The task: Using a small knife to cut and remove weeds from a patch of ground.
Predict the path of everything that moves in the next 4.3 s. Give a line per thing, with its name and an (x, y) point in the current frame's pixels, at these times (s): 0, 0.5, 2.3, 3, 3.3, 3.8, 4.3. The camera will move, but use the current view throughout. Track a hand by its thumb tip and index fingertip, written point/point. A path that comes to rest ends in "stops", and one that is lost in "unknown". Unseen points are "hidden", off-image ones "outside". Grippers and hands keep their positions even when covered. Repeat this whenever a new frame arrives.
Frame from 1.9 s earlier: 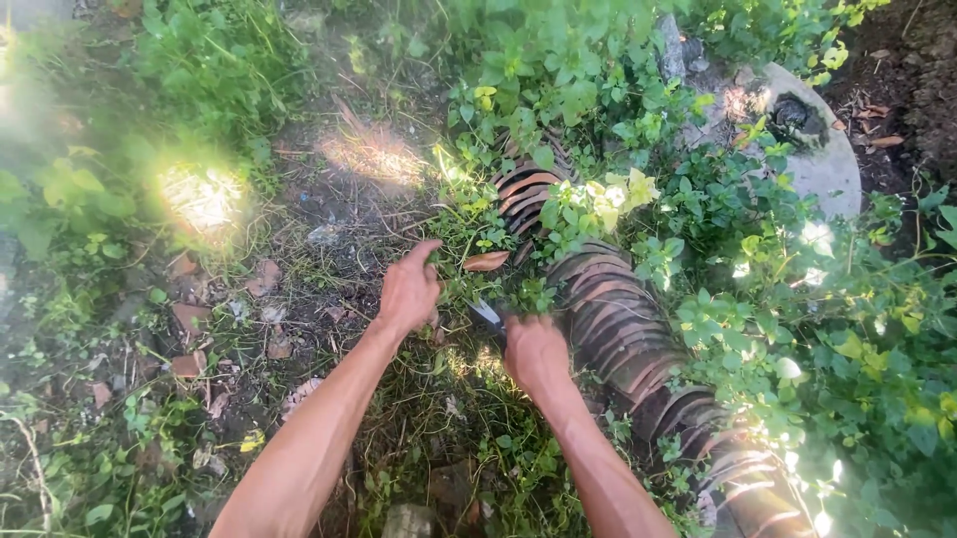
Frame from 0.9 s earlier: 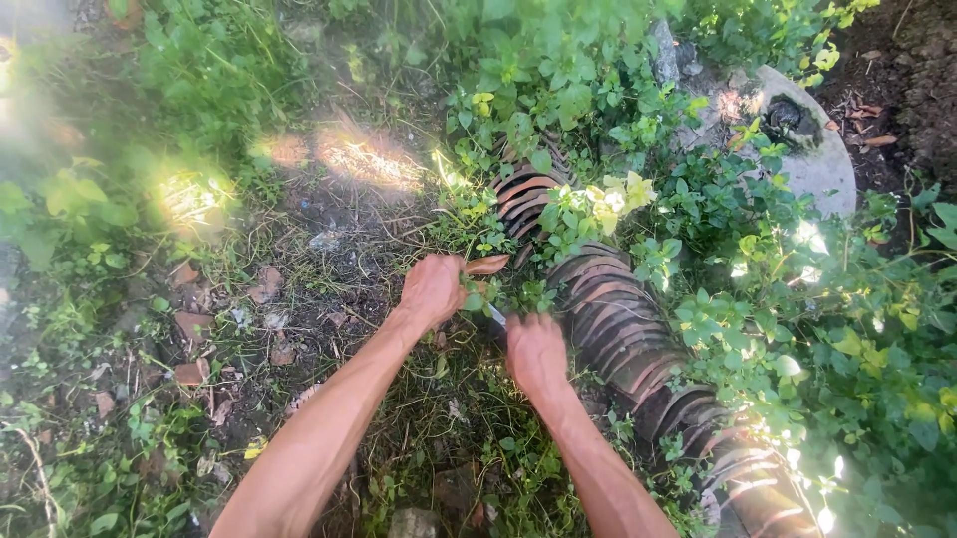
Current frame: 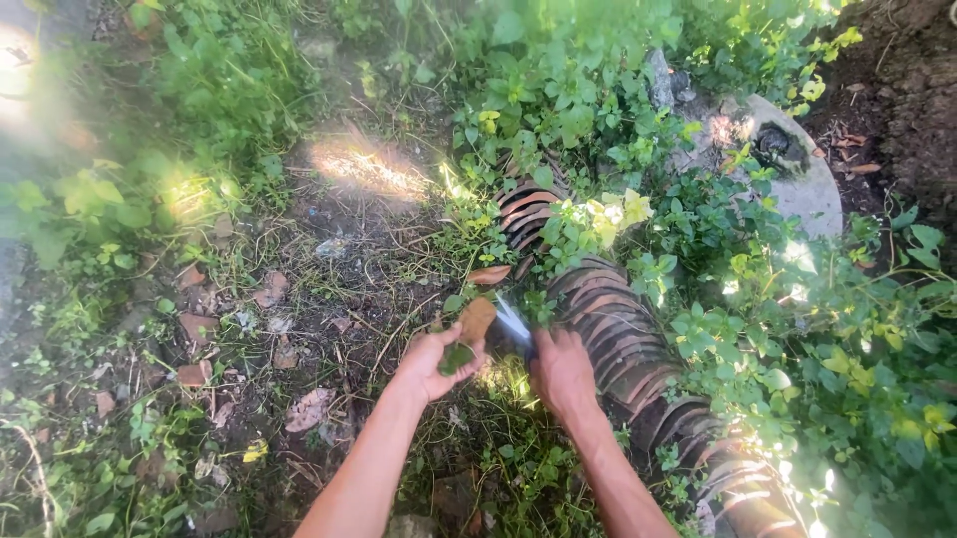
black-handled scissors: (519, 332) (521, 308) (577, 284) (632, 313) (621, 317) (585, 304) (563, 276)
weed clump with a brown leaf: (467, 333) (447, 267) hidden hidden hidden hidden hidden
bunch of light green weed sprigs: hidden hidden hidden (582, 223) (582, 223) (586, 234) (496, 185)
left hand: (458, 326)/(466, 328) (436, 251)/(439, 262) (77, 453)/(67, 449) (548, 255)/(548, 250) (549, 249)/(548, 242) (545, 247)/(548, 239) (522, 219)/(516, 216)
right hand: (539, 363)/(538, 325) (539, 340)/(536, 306) (561, 301)/(577, 285) (627, 336)/(635, 315) (618, 341)/(618, 323) (581, 322)/(588, 307) (574, 308)/(577, 284)

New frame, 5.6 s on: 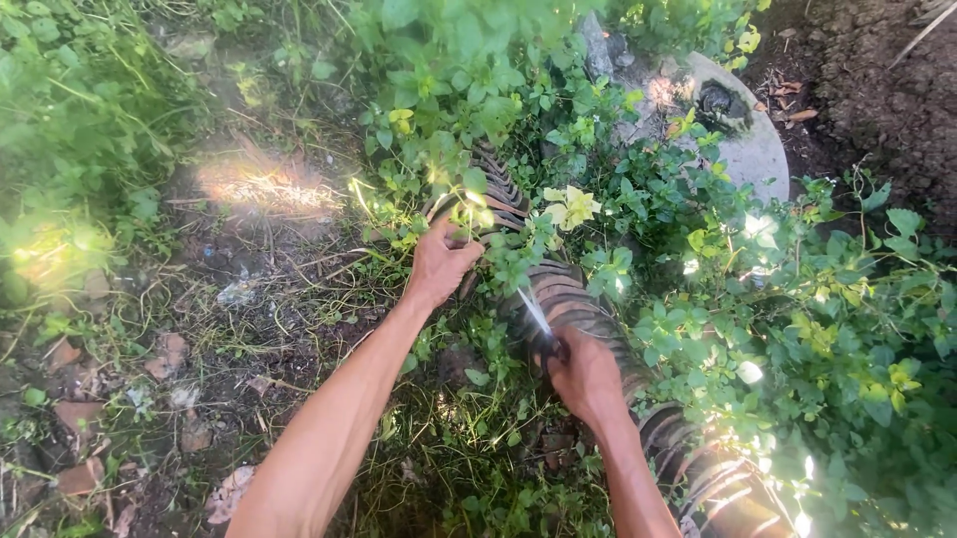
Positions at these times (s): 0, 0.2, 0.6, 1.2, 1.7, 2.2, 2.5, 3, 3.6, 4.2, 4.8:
black-handled scissors: (541, 324) (542, 314) (516, 298) (508, 298) (508, 274) (472, 274) (436, 241) (411, 224) (410, 222) (472, 208) (447, 256)
bunch of light green weed sprigs: (467, 214) (465, 209) (481, 210) (473, 208) (365, 192) (386, 207) (382, 198) (364, 197) (369, 200) (285, 183) (359, 162)
left hand: (478, 248)/(469, 237) (481, 246)/(478, 225) (475, 226)/(471, 228) (461, 224)/(455, 220) (383, 212)/(374, 219) (374, 249)/(368, 259) (374, 215)/(360, 229) (376, 215)/(370, 211) (380, 227)/(374, 219) (282, 201)/(279, 205) (380, 200)/(365, 192)
right hand: (548, 359)/(549, 341) (551, 346)/(551, 329) (534, 331)/(530, 309) (523, 316)/(514, 286) (506, 305)/(520, 283) (494, 308)/(492, 274) (442, 281)/(458, 245) (433, 249)/(433, 223) (430, 247)/(428, 228) (472, 239)/(479, 225) (467, 286)/(463, 258)

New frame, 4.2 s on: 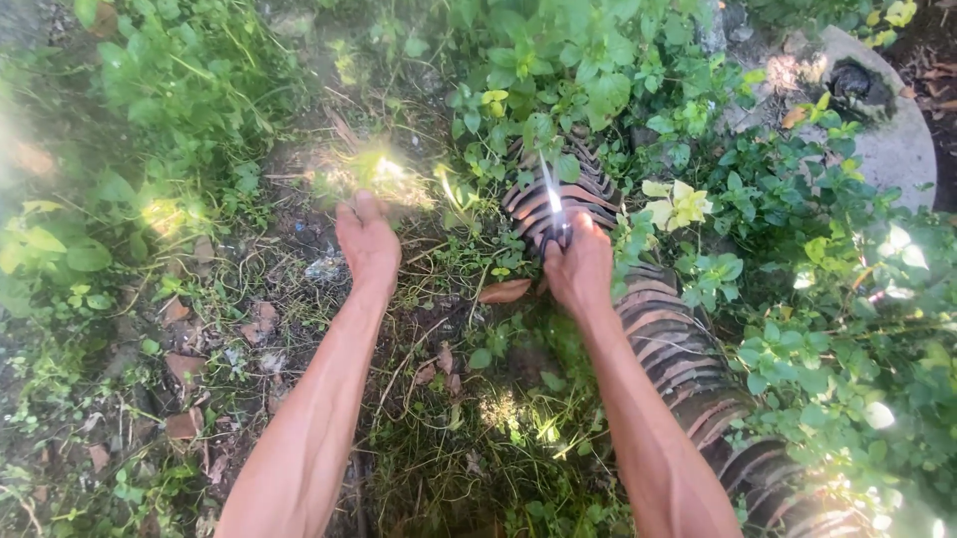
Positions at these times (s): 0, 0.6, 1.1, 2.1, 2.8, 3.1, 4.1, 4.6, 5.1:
black-handled scissors: (556, 212) (525, 260) (499, 251) (567, 298) (536, 300) (539, 301) (545, 279) (559, 295) (561, 303)
bunch of light green weed sprigs: (374, 176) (443, 159) (442, 157) (459, 264) (454, 257) (451, 252) (435, 220) (447, 263) (454, 232)
left hand: (368, 193)/(364, 197) (461, 197)/(446, 188) (457, 205)/(453, 193) (480, 298)/(468, 295) (479, 309)/(460, 299) (461, 289)/(462, 283) (443, 244)/(444, 241) (494, 312)/(466, 312) (472, 267)/(457, 261)
right hand: (553, 245)/(562, 230) (543, 294)/(541, 264) (498, 289)/(515, 257) (570, 325)/(570, 309) (555, 338)/(559, 309) (560, 338)/(562, 310) (554, 314)/(553, 294) (562, 326)/(567, 307) (570, 338)/(571, 316)

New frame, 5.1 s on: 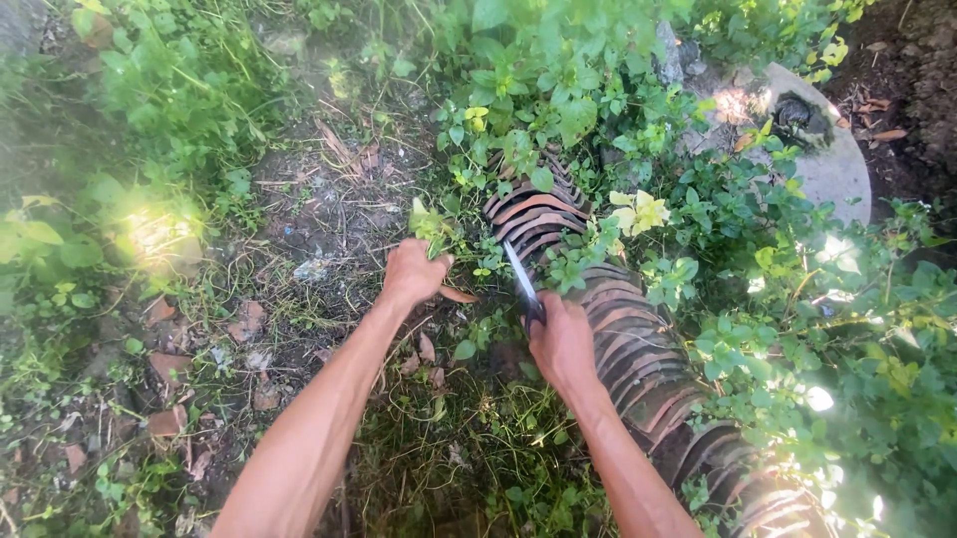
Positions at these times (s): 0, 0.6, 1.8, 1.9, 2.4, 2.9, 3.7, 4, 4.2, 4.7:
black-handled scissors: (528, 291) (487, 283) (513, 261) (497, 272) (471, 298) (462, 312) (495, 302) (513, 298) (527, 297) (528, 337)
bunch of light green weed sprigs: (431, 229) (439, 221) (160, 271) (135, 275) outside outside hidden hidden hidden hidden
left hand: (447, 261)/(433, 256) (443, 262)/(434, 261) (192, 294)/(188, 291) (180, 296)/(173, 305) (53, 365)/(52, 368) outside unknown
right hand: (536, 322)/(537, 303) (512, 309)/(507, 288) (513, 294)/(520, 272) (495, 314)/(511, 289) (464, 333)/(487, 309) (457, 347)/(477, 323) (488, 338)/(511, 313) (507, 335)/(531, 310) (518, 337)/(548, 315) (555, 371)/(559, 357)

